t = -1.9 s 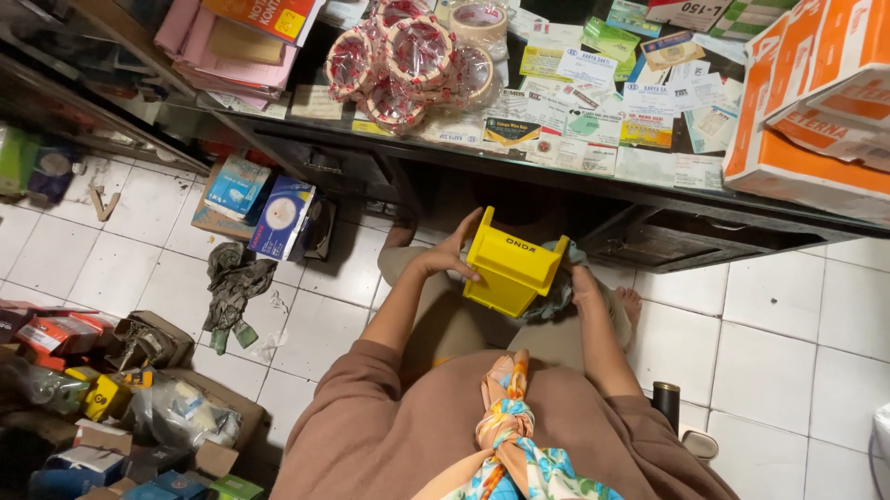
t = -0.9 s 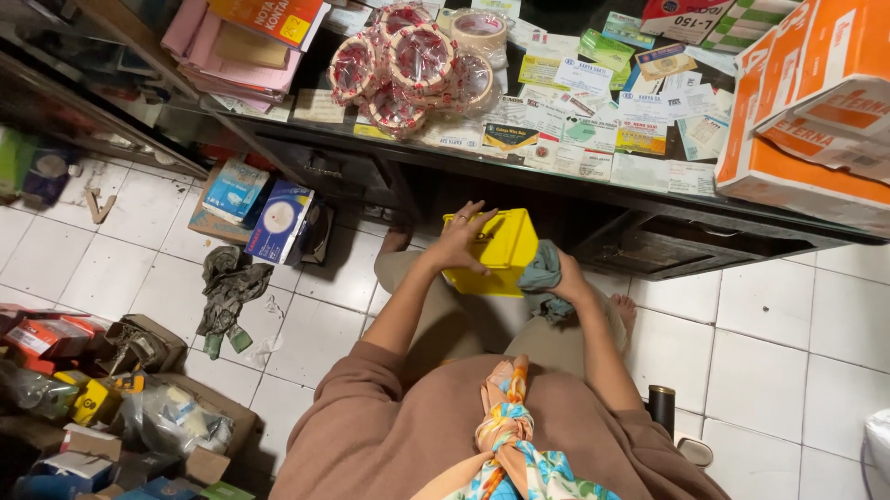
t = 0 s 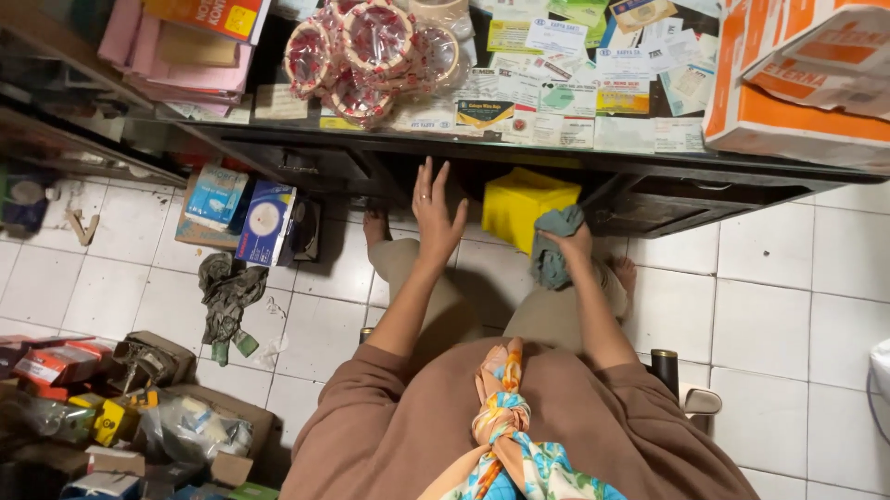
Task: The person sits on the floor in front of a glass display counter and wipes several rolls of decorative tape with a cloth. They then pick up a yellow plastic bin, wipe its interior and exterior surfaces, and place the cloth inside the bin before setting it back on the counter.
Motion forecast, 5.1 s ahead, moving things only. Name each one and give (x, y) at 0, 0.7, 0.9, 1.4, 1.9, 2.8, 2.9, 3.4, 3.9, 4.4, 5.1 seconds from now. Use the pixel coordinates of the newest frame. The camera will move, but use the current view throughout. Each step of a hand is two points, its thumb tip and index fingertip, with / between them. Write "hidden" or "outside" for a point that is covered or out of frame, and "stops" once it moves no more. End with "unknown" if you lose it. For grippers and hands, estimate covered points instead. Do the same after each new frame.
yellow plastic bin: (526, 207) (548, 188) (555, 185) (498, 223) (496, 250) (483, 221) (482, 237) (506, 228) (476, 211) (490, 221) (472, 220)
grey-green wiping cloth: (555, 243) (575, 220) (571, 219) (519, 240) (528, 229) (491, 225) (505, 207) (552, 204) (516, 204) (556, 207) (500, 231)
left hand: (463, 202)/(448, 164) (475, 215)/(459, 164) (479, 244)/(471, 201) (493, 264)/(486, 203) (490, 271)/(492, 222) (482, 264)/(478, 224) (482, 270)/(478, 231) (481, 271)/(492, 241) (490, 250)/(497, 228) (479, 262)/(481, 238) (480, 249)/(472, 220)
right hand: (537, 230)/(574, 214) (560, 209)/(598, 191) (568, 219)/(585, 209) (522, 246)/(518, 226) (529, 245)/(519, 201) (478, 252)/(474, 223) (512, 226)/(510, 203) (529, 212)/(561, 183) (502, 220)/(513, 203) (565, 189)/(567, 184) (498, 243)/(492, 230)

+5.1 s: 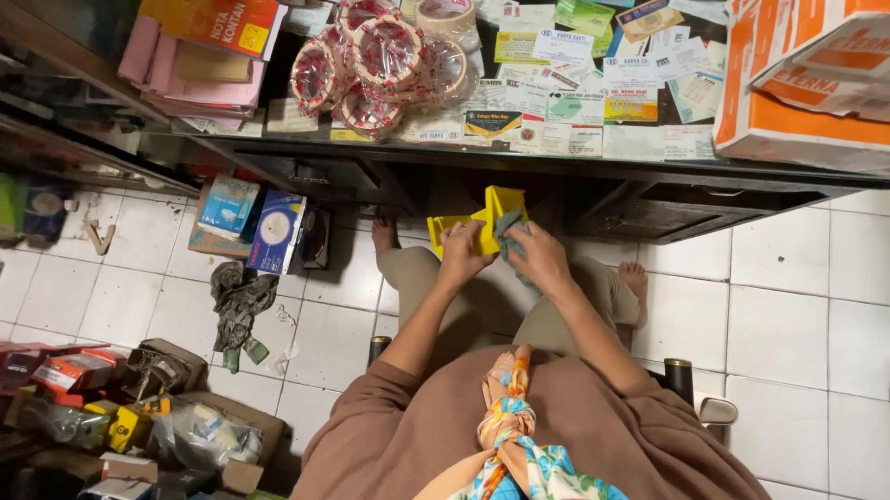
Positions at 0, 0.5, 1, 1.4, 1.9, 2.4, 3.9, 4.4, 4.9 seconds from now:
yellow plastic bin: (484, 228) (480, 224) (484, 228) (499, 233) (510, 224) (494, 235) (495, 226) (477, 231) (466, 230)
grey-green wiping cloth: (512, 239) (496, 219) (521, 220) (556, 230) (505, 248) (575, 228) (550, 251) (529, 250) (521, 241)
left hand: (492, 257)/(484, 227) (488, 238)/(474, 239) (476, 232)/(463, 252) (434, 223)/(456, 247) (438, 212)/(466, 224) (472, 227)/(457, 247) (472, 240)/(463, 222) (511, 262)/(505, 255) (501, 254)/(495, 248)
right hand: (510, 251)/(504, 237) (499, 237)/(491, 219) (502, 229)/(497, 217) (561, 218)/(556, 207) (487, 265)/(482, 262) (580, 218)/(580, 206) (540, 229)/(550, 219) (526, 222)/(540, 213) (521, 217)/(525, 205)

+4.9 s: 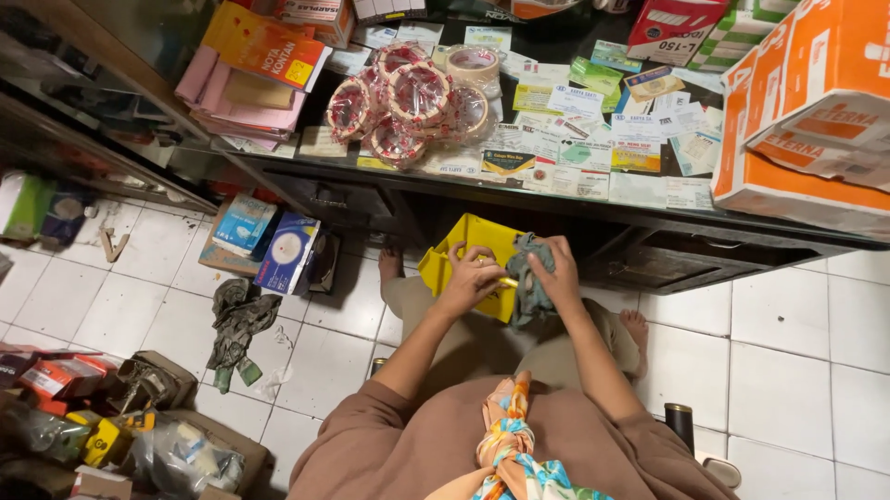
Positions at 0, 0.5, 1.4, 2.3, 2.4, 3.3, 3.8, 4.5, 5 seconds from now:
yellow plastic bin: (477, 260) (514, 267) (496, 248) (501, 289) (497, 302) (486, 283) (485, 287) (488, 262) (483, 261)
grey-green wiping cloth: (528, 275) (596, 262) (540, 277) (530, 246) (521, 248) (509, 249) (503, 249) (532, 250) (552, 253)
left hand: (509, 285)/(503, 278) (513, 293)/(512, 282) (513, 281)/(514, 272) (499, 279)/(493, 277) (490, 276)/(484, 280) (500, 272)/(489, 266) (475, 222)/(470, 232) (459, 240)/(461, 243) (435, 245)/(446, 250)
right hand: (530, 252)/(534, 241) (614, 233)/(631, 241) (528, 258)/(549, 245) (529, 257)/(537, 237) (504, 267)/(503, 249) (511, 269)/(510, 246) (497, 279)/(492, 252) (523, 267)/(525, 244) (558, 247)/(562, 229)

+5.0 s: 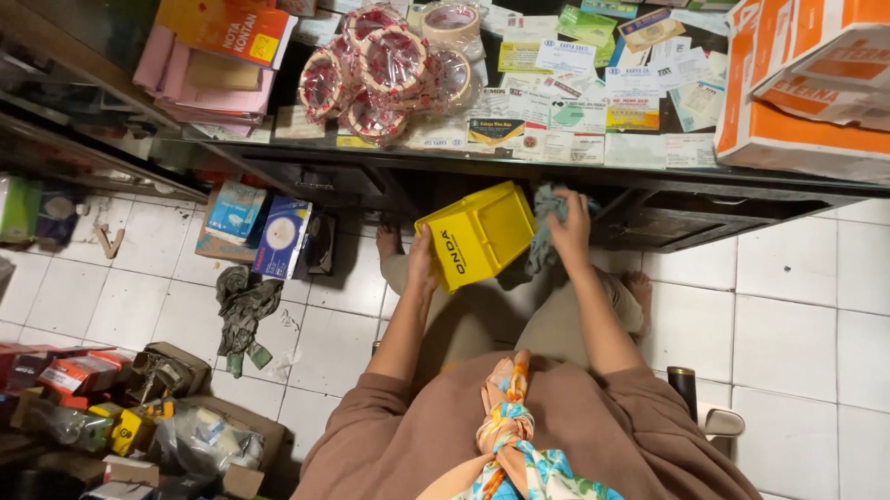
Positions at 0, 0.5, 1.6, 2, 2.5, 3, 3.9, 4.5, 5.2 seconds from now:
yellow plastic bin: (477, 235) (472, 232) (485, 238) (499, 237) (500, 248) (504, 241) (524, 237) (518, 240) (510, 232)
grey-green wiping cloth: (548, 221) (566, 239) (485, 234) (498, 230) (489, 232) (477, 232) (503, 227) (515, 234) (509, 240)
left hand: (426, 222)/(438, 225) (447, 225)/(450, 220) (498, 277)/(507, 275) (516, 287)/(516, 277) (426, 219)/(448, 215) (460, 233)/(469, 237) (454, 231)/(481, 238) (464, 238)/(466, 239) (466, 243)/(465, 239)
right hand: (555, 214)/(558, 194) (571, 228)/(575, 210) (517, 226)/(521, 207) (521, 246)/(536, 235) (534, 237)/(528, 213) (485, 250)/(483, 238) (470, 246)/(470, 241) (482, 248)/(468, 243) (479, 245)/(465, 238)

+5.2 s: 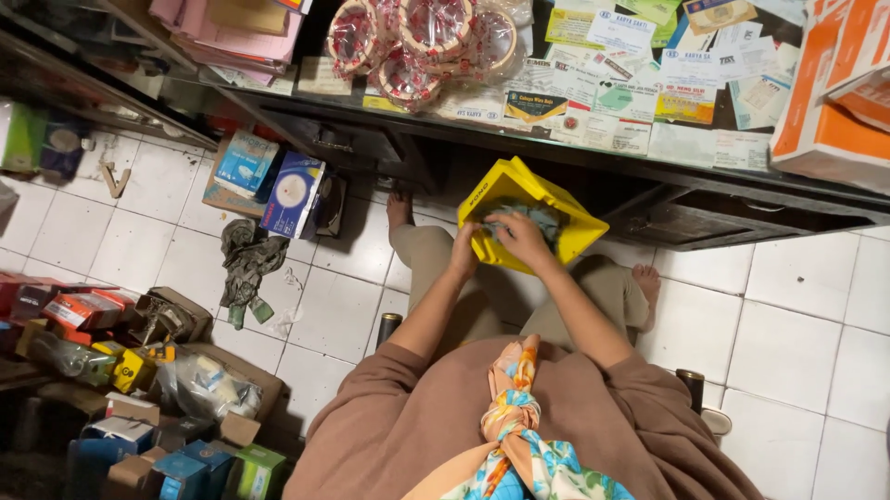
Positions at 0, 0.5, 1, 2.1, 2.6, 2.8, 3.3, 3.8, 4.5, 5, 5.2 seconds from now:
yellow plastic bin: (531, 214) (543, 214) (522, 223) (523, 232) (521, 232) (523, 234) (520, 235) (513, 232) (526, 237) (518, 221) (509, 212)
grey-green wiping cloth: (530, 222) (540, 219) (534, 225) (525, 226) (523, 229) (526, 229) (520, 232) (522, 234) (521, 258) (519, 234) (521, 226)
left hand: (485, 221)/(483, 216) (487, 224)/(490, 219) (478, 228)/(481, 224) (481, 240)/(487, 242) (484, 243)/(488, 241) (484, 246)/(489, 244) (486, 243)/(488, 241) (482, 243)/(483, 240) (487, 253)/(474, 228) (485, 243)/(466, 216) (473, 233)/(456, 206)
right hand: (498, 224)/(485, 215) (491, 219)/(477, 212) (510, 233)/(507, 237) (502, 222)/(487, 203) (507, 233)/(503, 209) (492, 228)/(483, 212) (510, 233)/(506, 215) (521, 233)/(521, 231) (512, 241)/(507, 235) (511, 245)/(499, 237) (525, 242)/(514, 238)

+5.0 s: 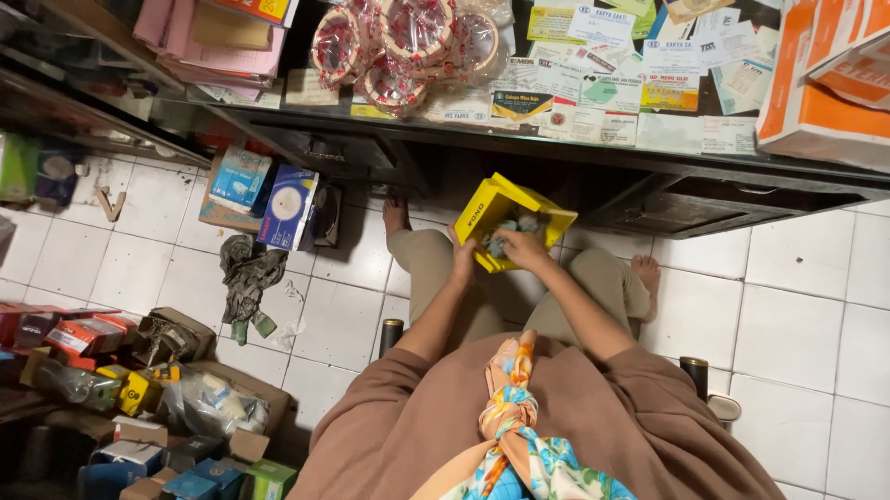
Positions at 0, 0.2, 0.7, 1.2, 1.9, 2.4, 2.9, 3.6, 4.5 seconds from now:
yellow plastic bin: (512, 221) (501, 212) (510, 212) (505, 217) (521, 227) (525, 217) (495, 199) (480, 226) (557, 168)
grey-green wiping cloth: (513, 233) (514, 225) (506, 261) (513, 223) (513, 245) (525, 223) (516, 249) (558, 217) (522, 251)
left hand: (480, 245)/(459, 219) (467, 236)/(449, 210) (504, 252)/(465, 196) (495, 242)/(460, 198) (499, 240)/(474, 200) (517, 241)/(475, 194) (499, 244)/(492, 174) (471, 280)/(492, 203) (529, 224)/(555, 213)
right hand: (505, 245)/(494, 238) (519, 241)/(508, 238) (489, 275)/(510, 266) (511, 233)/(512, 217) (496, 250)/(487, 249) (508, 258)/(496, 231) (527, 251)/(516, 240) (555, 225)/(549, 216) (545, 219)/(550, 216)

